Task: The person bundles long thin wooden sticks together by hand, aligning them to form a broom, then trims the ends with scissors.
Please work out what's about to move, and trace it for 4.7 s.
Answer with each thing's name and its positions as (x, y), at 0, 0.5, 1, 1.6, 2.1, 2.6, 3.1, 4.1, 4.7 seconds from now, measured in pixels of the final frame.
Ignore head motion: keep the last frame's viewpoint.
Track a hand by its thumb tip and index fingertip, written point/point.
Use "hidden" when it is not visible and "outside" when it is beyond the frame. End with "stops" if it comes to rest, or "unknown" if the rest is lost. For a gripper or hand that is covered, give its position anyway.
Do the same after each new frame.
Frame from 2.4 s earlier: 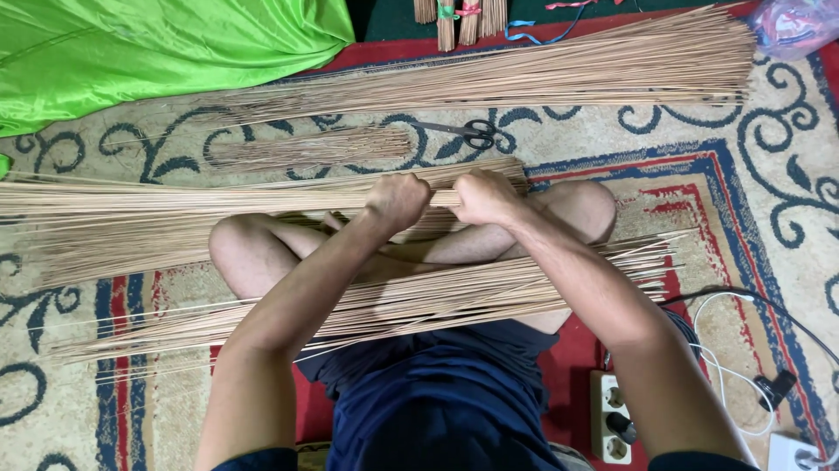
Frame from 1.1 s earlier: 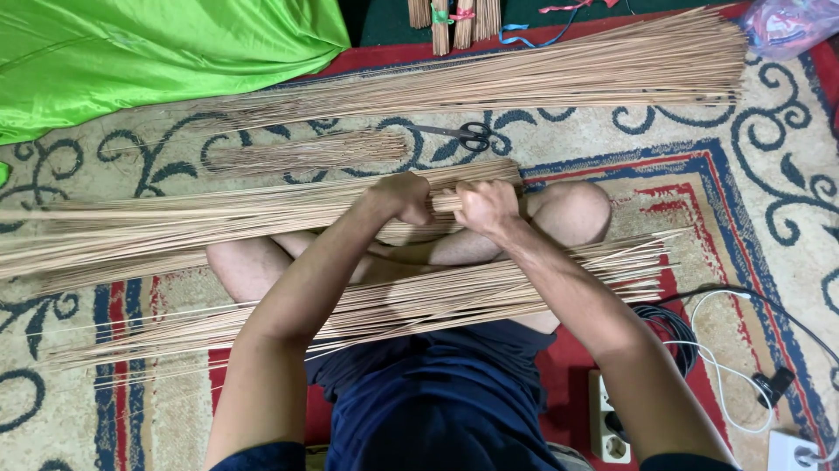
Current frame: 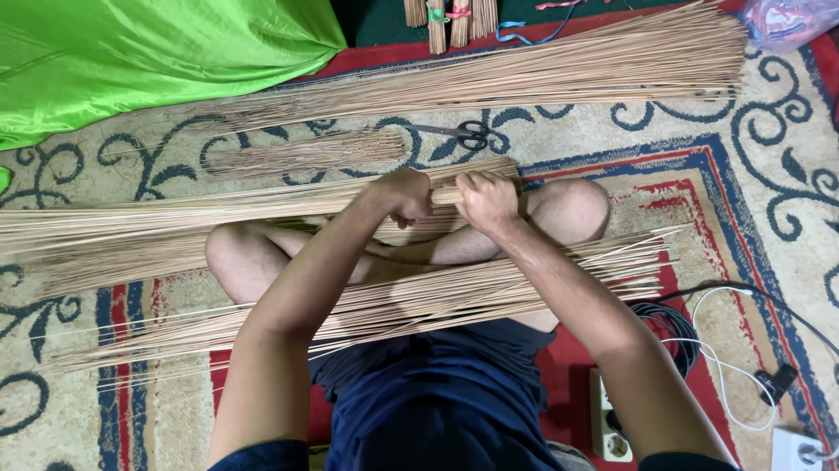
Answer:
bundle of long thin wooden sticks: (236, 212) (231, 202) (238, 210) (234, 210) (236, 218) (233, 212) (230, 206) (228, 195) (232, 224)
left hand: (423, 214)/(419, 220) (419, 215)/(408, 204) (427, 213)/(421, 210) (408, 216)/(408, 211) (415, 213)/(416, 209) (404, 210)/(408, 206) (407, 209)/(406, 203) (421, 212)/(411, 200) (405, 213)/(405, 210)
right hand: (463, 197)/(464, 189) (447, 213)/(466, 214) (464, 194)/(462, 187) (520, 131)/(471, 144) (508, 134)/(455, 144) (478, 141)/(449, 156) (442, 218)/(455, 212) (447, 214)/(461, 209) (449, 195)/(454, 171)

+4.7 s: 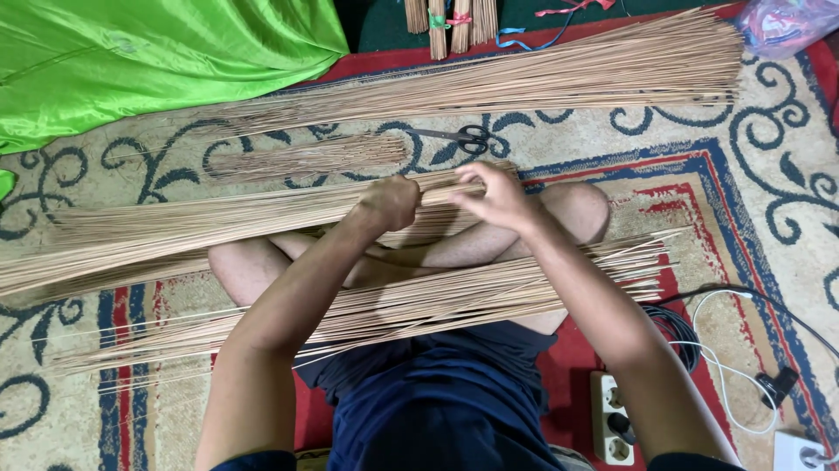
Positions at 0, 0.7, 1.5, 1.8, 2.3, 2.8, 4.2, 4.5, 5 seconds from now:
bundle of long thin wooden sticks: (236, 226) (239, 226) (238, 233) (236, 225) (232, 228) (235, 222) (232, 227) (229, 231) (231, 248)
thin wooden stick: hidden hidden hidden hidden hidden hidden (237, 200) (254, 209) (263, 235)
left hand: (408, 217)/(407, 213) (411, 227)/(413, 224) (381, 209)/(382, 215) (369, 206)/(370, 212) (369, 201)/(371, 206) (371, 198)/(373, 199) (405, 196)/(399, 189) (401, 192)/(394, 187) (399, 200)/(392, 197)
right hand: (451, 198)/(456, 174) (494, 138)/(449, 160) (472, 171)/(467, 174) (472, 175)/(466, 173) (473, 174)/(470, 173) (473, 174)/(473, 174) (483, 186)/(475, 186) (504, 162)/(505, 153) (501, 159)/(517, 142)

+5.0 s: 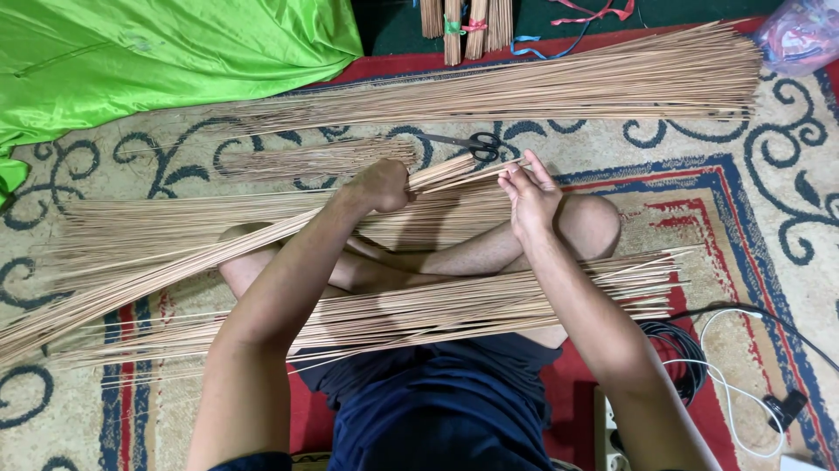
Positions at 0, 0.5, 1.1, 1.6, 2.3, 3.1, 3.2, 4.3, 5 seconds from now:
bundle of long thin wooden sticks: (236, 247) (237, 246) (246, 238) (245, 233) (246, 230) (245, 231) (247, 235) (236, 223) (240, 213)
left hand: (407, 205)/(399, 201) (421, 207)/(403, 201) (442, 212)/(414, 192) (436, 209)/(418, 191) (440, 203)/(419, 191) (424, 230)/(416, 227) (429, 236)/(422, 231) (431, 231)/(421, 216) (428, 221)/(425, 225)
right hand: (511, 168)/(528, 151) (505, 168)/(521, 152) (484, 173)/(498, 158) (482, 174)/(501, 159) (482, 175)/(501, 159) (573, 130)/(512, 120) (533, 138)/(476, 138) (462, 221)/(464, 213) (466, 241)/(477, 226)

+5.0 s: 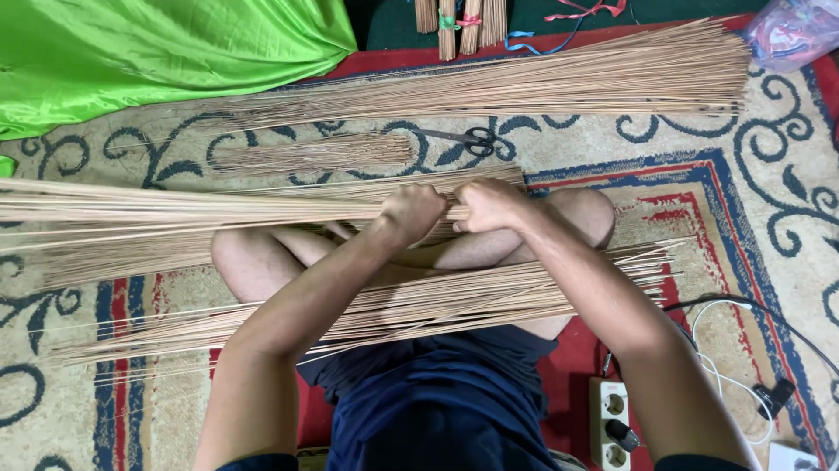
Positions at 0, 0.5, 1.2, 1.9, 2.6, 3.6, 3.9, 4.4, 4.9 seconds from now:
bundle of long thin wooden sticks: (236, 208) (236, 211) (232, 212) (241, 239) (238, 219) (237, 208) (241, 238) (238, 206) (241, 243)
left hand: (425, 216)/(422, 220) (439, 221)/(431, 206) (420, 214)/(415, 213) (428, 226)/(428, 223) (436, 224)/(428, 208) (433, 223)/(422, 212) (439, 228)/(430, 232) (420, 221)/(412, 215) (444, 229)/(422, 216)
right hand: (463, 236)/(474, 220) (466, 208)/(474, 202) (457, 218)/(473, 222) (474, 203)/(471, 192) (470, 210)/(478, 204) (464, 214)/(474, 208) (471, 196)/(475, 194) (462, 227)/(472, 217) (471, 201)/(480, 197)

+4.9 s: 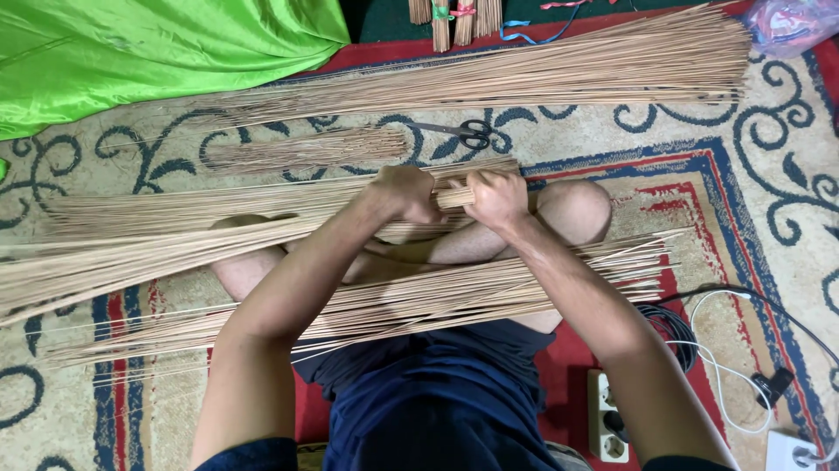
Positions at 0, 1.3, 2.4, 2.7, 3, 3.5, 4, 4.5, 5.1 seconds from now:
bundle of long thin wooden sticks: (236, 239) (237, 234) (240, 222) (236, 235) (237, 234) (219, 254) (226, 257) (235, 251) (221, 252)
left hand: (440, 223)/(419, 210) (414, 218)/(411, 217) (414, 216)/(409, 216) (416, 214)/(414, 215) (406, 218)/(407, 223) (372, 210)/(369, 212) (371, 224)/(374, 230) (373, 217)/(375, 221) (374, 209)/(373, 214)
right hand: (468, 194)/(477, 190) (511, 120)/(470, 129) (455, 197)/(453, 176) (503, 131)/(456, 140) (507, 121)/(459, 130) (495, 164)/(492, 160) (476, 163)/(471, 165) (471, 166)/(468, 167) (476, 171)/(473, 157)

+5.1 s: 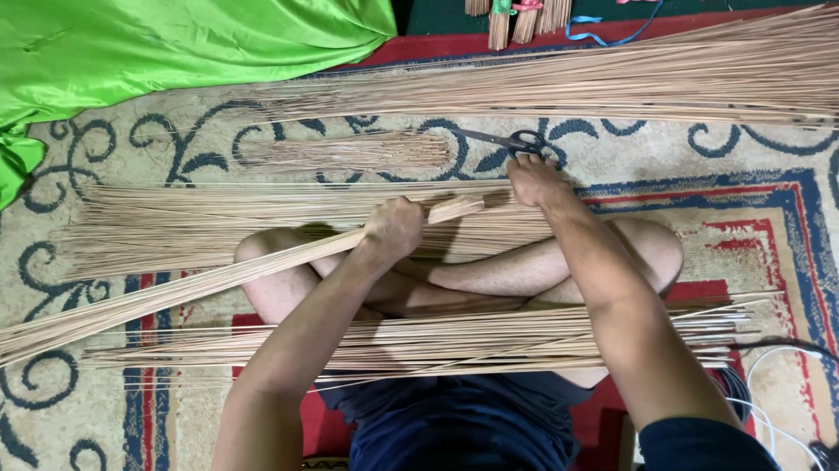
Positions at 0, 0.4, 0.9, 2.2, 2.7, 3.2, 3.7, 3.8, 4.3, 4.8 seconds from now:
bundle of long thin wooden sticks: (243, 272) (258, 262) (248, 269) (258, 250) (259, 260) (259, 263) (257, 264) (263, 260) (254, 253) (260, 265)
thin wooden stick: hidden (272, 180) (267, 204) hidden hidden hidden hidden hidden hidden hidden
left hand: (404, 232)/(403, 237) (435, 204)/(435, 200) (427, 208)/(427, 204) (469, 218)/(445, 194) (461, 234)/(445, 217) (464, 229)/(446, 224) (458, 250)/(447, 249) (471, 264)/(458, 259) (446, 261)/(435, 260) (452, 260)/(443, 258)
right hand: (516, 187)/(514, 171) (538, 192)/(528, 185) (550, 203)/(540, 192) (523, 186)/(539, 169) (517, 201)/(533, 188) (512, 205)/(529, 192) (626, 173)/(564, 161) (572, 174)/(508, 174) (612, 171)/(543, 160) (593, 177)/(530, 164)

